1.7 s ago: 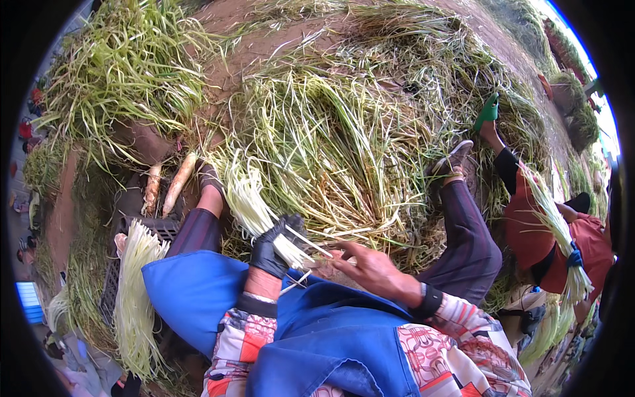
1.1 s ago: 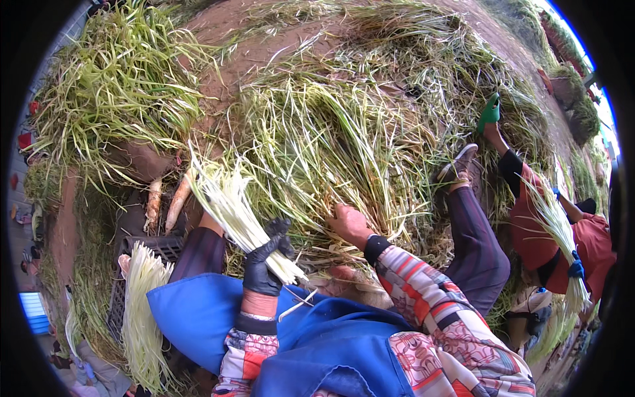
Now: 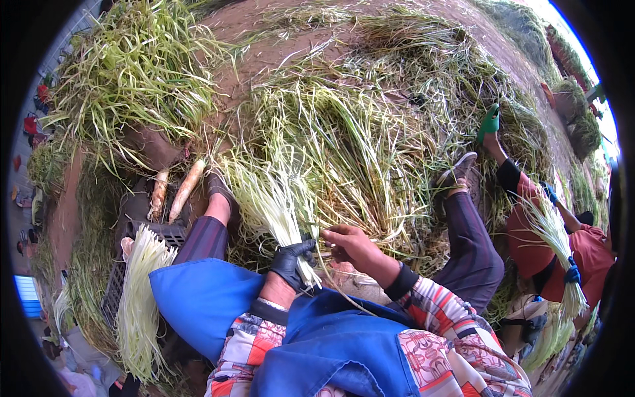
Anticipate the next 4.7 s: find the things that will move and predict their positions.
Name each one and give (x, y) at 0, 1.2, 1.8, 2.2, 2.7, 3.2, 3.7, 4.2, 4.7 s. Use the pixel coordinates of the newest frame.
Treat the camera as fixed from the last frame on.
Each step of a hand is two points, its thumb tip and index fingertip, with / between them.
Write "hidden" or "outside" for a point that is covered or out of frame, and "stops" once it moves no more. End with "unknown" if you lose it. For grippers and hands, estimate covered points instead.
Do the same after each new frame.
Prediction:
bundle of pale peeled stalks: (281, 220) (269, 217) (277, 213) (281, 232) (274, 222) (254, 216) (260, 217) (253, 222) (255, 219)
long green stalk: (316, 238) (303, 226) (294, 207) (299, 222) hidden hidden hidden hidden hidden
long green stalk: hidden hidden hidden hidden hidden hidden hidden (346, 193) (361, 136)
left hand: (310, 241)/(310, 239) (302, 228)/(297, 226) (291, 250)/(291, 247) (309, 254)/(315, 251) (286, 238)/(303, 231) (277, 233)/(282, 223) (281, 232)/(291, 222) (283, 236)/(286, 227) (287, 229)/(287, 219)
right hand: (325, 231)/(323, 235) (302, 220)/(306, 226) (461, 34)/(447, 31) (318, 198)/(320, 201) (337, 195)/(339, 194) (329, 218)/(333, 215) (342, 177)/(346, 177) (348, 213)/(348, 213) (388, 160)/(381, 157)

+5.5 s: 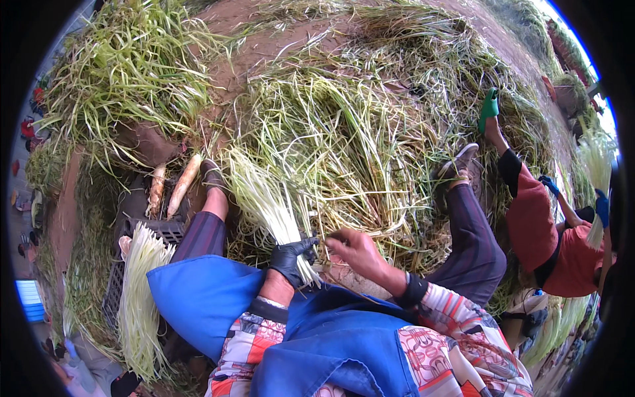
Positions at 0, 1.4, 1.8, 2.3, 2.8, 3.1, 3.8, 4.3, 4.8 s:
bundle of pale peeled stalks: (279, 220) (261, 218) (270, 213) (278, 212) (272, 212) (270, 209) (265, 211) (254, 212) (249, 211)
long green stalk: (319, 223) (293, 219) (297, 218) (296, 206) (296, 199) (290, 199) (294, 237) (294, 231) (294, 221)
left hand: (313, 240)/(310, 234) (293, 225)/(294, 223) (300, 226)/(300, 225) (299, 242)/(295, 237) (301, 225)/(297, 219) (293, 224)/(299, 217) (279, 221)/(290, 213) (267, 216)/(277, 209) (256, 213)/(267, 205)
right hand: (327, 244)/(328, 238) (301, 207)/(300, 209) (303, 212)/(304, 213) (435, 30)/(421, 32) (300, 180)/(297, 186) (295, 171)/(287, 184) (302, 241)/(298, 209) (333, 232)/(331, 241) (418, 159)/(416, 132)

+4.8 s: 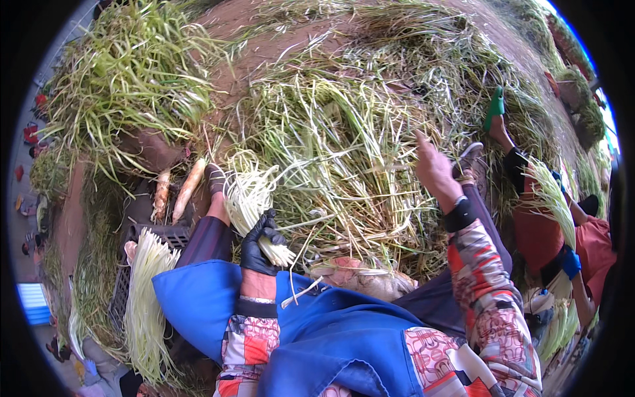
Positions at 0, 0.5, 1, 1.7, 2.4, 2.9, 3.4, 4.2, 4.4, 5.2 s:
bundle of pale peeled stalks: (252, 215) (263, 218) (264, 212) (256, 217) (255, 213) (257, 216) (276, 219) (271, 219) (254, 219) (273, 215)
long green stalk: hidden hidden hidden hidden (303, 219) (330, 145) (326, 215) (305, 226) (306, 237) (297, 218)
left hand: (259, 217)/(270, 209) (285, 226)/(292, 220) (279, 227)/(289, 214) (274, 227)/(282, 216) (273, 223)/(283, 211) (279, 222)/(287, 213) (308, 234)/(309, 226) (296, 225)/(300, 223) (274, 218)/(280, 213) (302, 232)/(303, 228)
right hand: (422, 160)/(419, 133) (328, 249)/(333, 253) (344, 206)/(356, 191) (347, 198)/(343, 194) (317, 228)/(323, 228) (354, 170)/(357, 168) (343, 257)/(339, 244) (330, 224)/(332, 229) (395, 263)/(397, 261) (355, 150)/(350, 154)

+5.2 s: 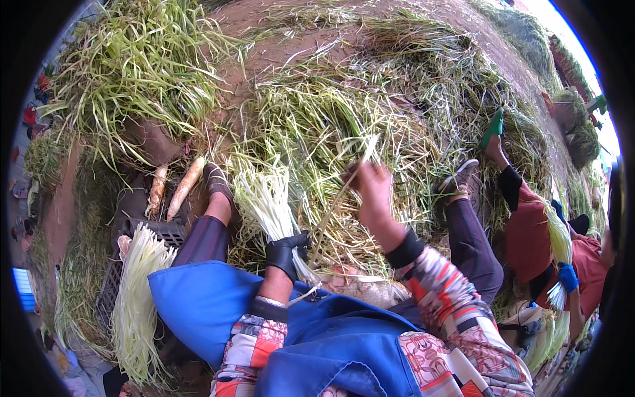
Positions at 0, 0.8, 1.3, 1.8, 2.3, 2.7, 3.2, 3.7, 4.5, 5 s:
bundle of pale peeled stalks: (275, 218) (290, 228) (258, 219) (275, 224) (282, 222) (259, 222) (270, 220) (280, 216) (273, 228) (278, 233)
long green stalk: (299, 223) (299, 196) hidden hidden hidden hidden hidden hidden hidden hidden
long green stalk: hidden hidden (332, 177) (320, 237) (317, 229) (312, 242) (302, 219) (300, 215) hidden hidden
long green stalk: hidden hidden hidden hidden hidden hidden hidden hidden (316, 216) (312, 252)
left hand: (303, 237)/(304, 234) (315, 245)/(328, 245) (281, 232)/(286, 215) (311, 233)/(307, 230) (318, 243)/(308, 231) (291, 226)/(291, 224) (307, 235)/(301, 231) (301, 249)/(296, 246) (290, 239)/(302, 229) (309, 253)/(303, 248)
right hand: (363, 160)/(358, 163) (302, 190)/(305, 196) (345, 187)/(344, 187) (339, 256)/(334, 247) (320, 232)/(319, 235) (395, 254)/(398, 255) (306, 225)/(308, 226) (483, 86)/(478, 85) (318, 203)/(318, 208) (333, 258)/(334, 259)

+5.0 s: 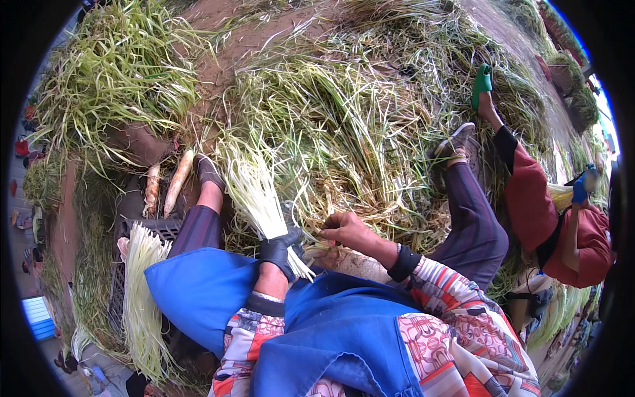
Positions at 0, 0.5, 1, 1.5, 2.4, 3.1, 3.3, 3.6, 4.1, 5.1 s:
bundle of pale peeled stalks: (267, 213) (276, 214) (245, 209) (249, 204) (265, 210) (234, 203) (230, 203) (237, 204) (239, 204) (255, 206)
long green stalk: (303, 228) (305, 225) (305, 217) (292, 217) (275, 191) hidden hidden hidden hidden hidden
long green stalk: hidden hidden hidden hidden hidden hidden hidden hidden (294, 179) (288, 213)
left hand: (300, 230)/(294, 225) (309, 235)/(303, 232) (259, 212)/(262, 211) (268, 213)/(271, 203) (279, 215)/(291, 210) (259, 208)/(258, 189) (255, 209)/(254, 195) (264, 208)/(264, 197) (270, 211)/(270, 202) (291, 221)/(284, 215)
right hand: (324, 233)/(326, 233) (314, 232)/(319, 238) (386, 208)/(391, 211) (326, 217)/(321, 206) (271, 170)/(271, 185) (322, 205)/(312, 196) (349, 189)/(345, 179) (337, 190)/(333, 186) (311, 199)/(315, 196) (315, 252)/(314, 244)

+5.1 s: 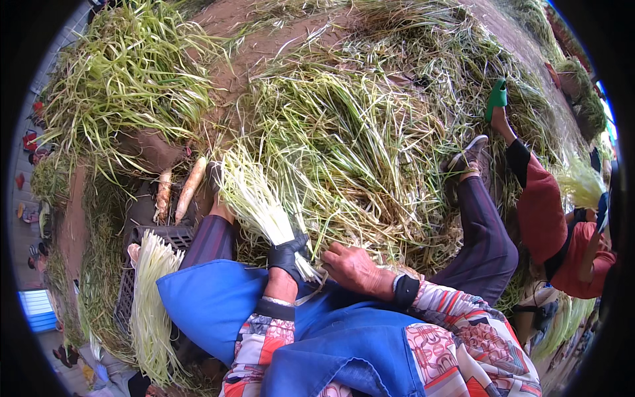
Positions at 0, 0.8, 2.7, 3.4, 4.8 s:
bundle of pale peeled stalks: (270, 218) (248, 219) (276, 215) (260, 217) (283, 219)
long green stalk: (303, 226) (304, 239) (300, 202) (317, 241) hidden
left hand: (305, 234)/(298, 228) (277, 222)/(272, 217) (302, 225)/(302, 218) (287, 221)/(289, 217) (317, 239)/(310, 232)
right hand: (330, 266)/(328, 259) (383, 217)/(384, 218) (304, 205)/(309, 212) (355, 256)/(358, 242) (338, 277)/(341, 271)

